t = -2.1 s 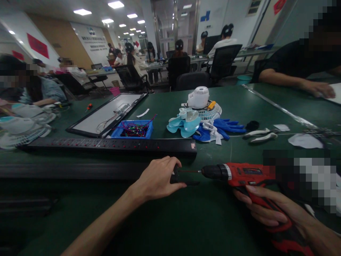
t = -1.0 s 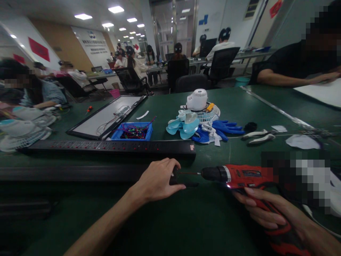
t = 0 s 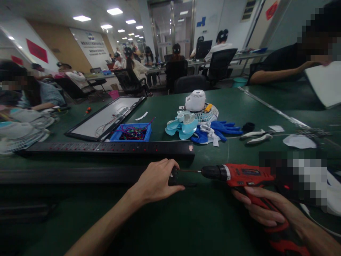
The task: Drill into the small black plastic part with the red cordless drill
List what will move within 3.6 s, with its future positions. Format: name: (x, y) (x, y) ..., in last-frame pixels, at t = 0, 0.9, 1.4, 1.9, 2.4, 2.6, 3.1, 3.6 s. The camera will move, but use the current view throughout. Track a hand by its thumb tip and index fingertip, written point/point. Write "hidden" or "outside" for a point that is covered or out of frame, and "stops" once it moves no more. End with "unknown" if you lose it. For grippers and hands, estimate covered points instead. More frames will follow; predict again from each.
left hand: (184, 189)/(179, 171) (184, 189)/(179, 171) (184, 189)/(179, 171) (183, 189)/(179, 172) (178, 176)/(180, 172) stops

